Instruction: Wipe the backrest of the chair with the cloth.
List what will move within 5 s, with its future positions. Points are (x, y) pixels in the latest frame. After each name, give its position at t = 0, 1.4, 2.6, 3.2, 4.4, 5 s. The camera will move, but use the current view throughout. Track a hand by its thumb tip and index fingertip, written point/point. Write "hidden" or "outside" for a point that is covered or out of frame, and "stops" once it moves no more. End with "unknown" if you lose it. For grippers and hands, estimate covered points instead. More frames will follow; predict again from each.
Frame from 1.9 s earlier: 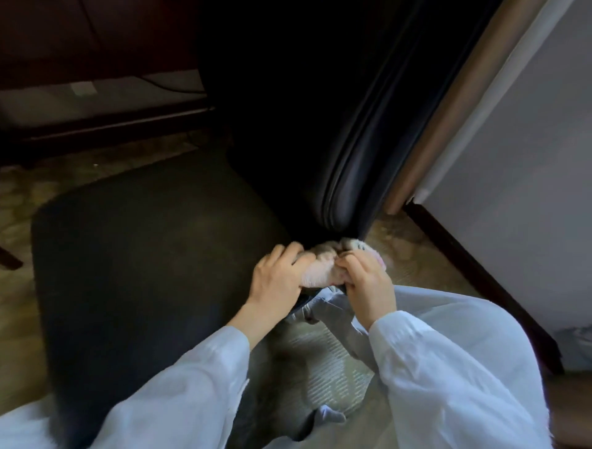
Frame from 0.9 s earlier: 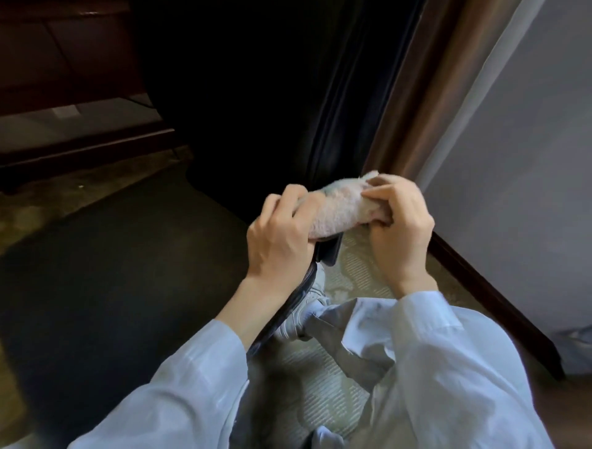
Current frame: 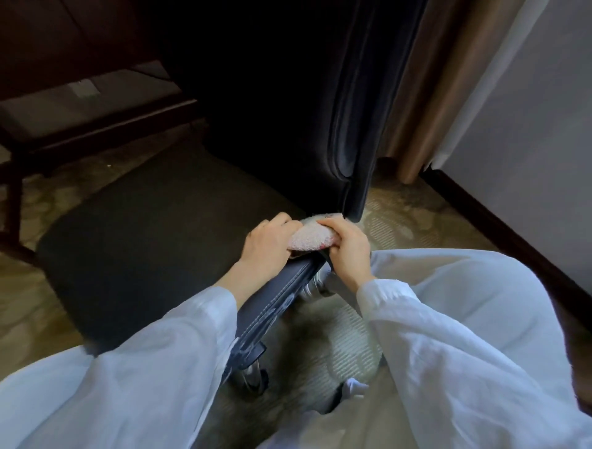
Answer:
pink and grey cleaning cloth: (313, 236) (237, 343) (338, 211) (279, 298) (298, 276) (232, 386)
left hand: (284, 246)/(300, 222) (212, 350)/(233, 325) (315, 208)/(330, 195) (248, 300)/(274, 279) (273, 277)/(294, 259) (198, 381)/(232, 366)
right hand: (336, 246)/(319, 222) (255, 360)/(251, 333) (351, 230)/(345, 206) (293, 326)/(293, 292) (315, 307)/(316, 275) (237, 406)/(246, 386)

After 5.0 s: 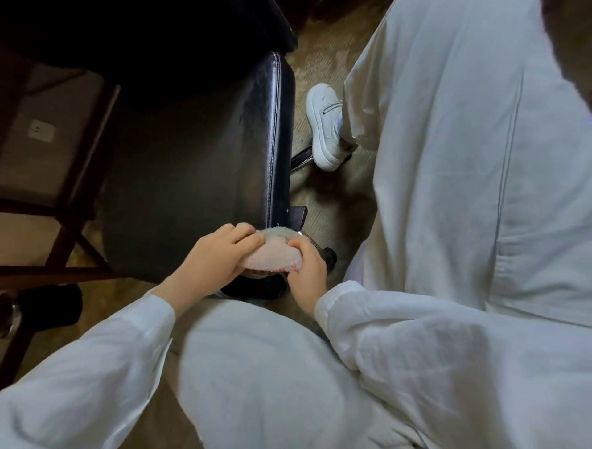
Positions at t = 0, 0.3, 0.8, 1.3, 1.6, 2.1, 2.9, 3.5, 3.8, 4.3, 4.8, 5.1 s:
pink and grey cleaning cloth: (273, 253) (266, 290) (272, 221) (271, 116) (276, 167) (262, 286) (263, 240) (245, 79) (237, 62) (157, 111) (2, 149) outside
left hand: (245, 262)/(261, 240) (239, 303)/(258, 285) (247, 219)/(259, 206) (246, 124)/(253, 96) (250, 173)/(261, 147) (233, 297)/(251, 280) (235, 241)/(248, 227) (221, 100)/(225, 67) (210, 88)/(212, 52) (130, 144)/(122, 98) outside outside
right hand: (288, 264)/(285, 248) (284, 295)/(283, 284) (298, 227)/(288, 208) (299, 125)/(286, 105) (298, 187)/(292, 163) (273, 293)/(278, 272) (286, 247)/(275, 224) (269, 71)/(255, 54) (266, 55)/(246, 33) (189, 89)/(158, 71) (24, 101)/outside outside

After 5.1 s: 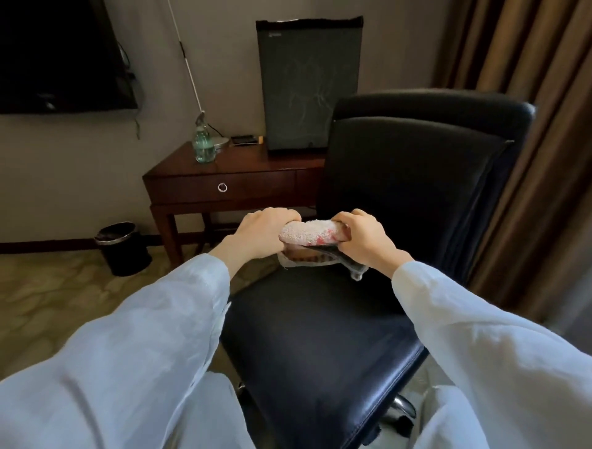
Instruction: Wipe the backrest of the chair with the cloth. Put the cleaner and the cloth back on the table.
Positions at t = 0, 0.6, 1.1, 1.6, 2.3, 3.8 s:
pink and grey cleaning cloth: (314, 238) (229, 134) (162, 76) (155, 72) (136, 79) (179, 144)
left hand: (289, 241)/(301, 226) (214, 138)/(219, 124) (145, 84)/(154, 67) (135, 80)/(143, 64) (120, 84)/(128, 72) (168, 145)/(176, 141)
right hand: (340, 240)/(330, 220) (246, 135)/(240, 119) (179, 75)/(177, 61) (172, 72)/(168, 58) (148, 78)/(149, 68) (191, 141)/(192, 138)

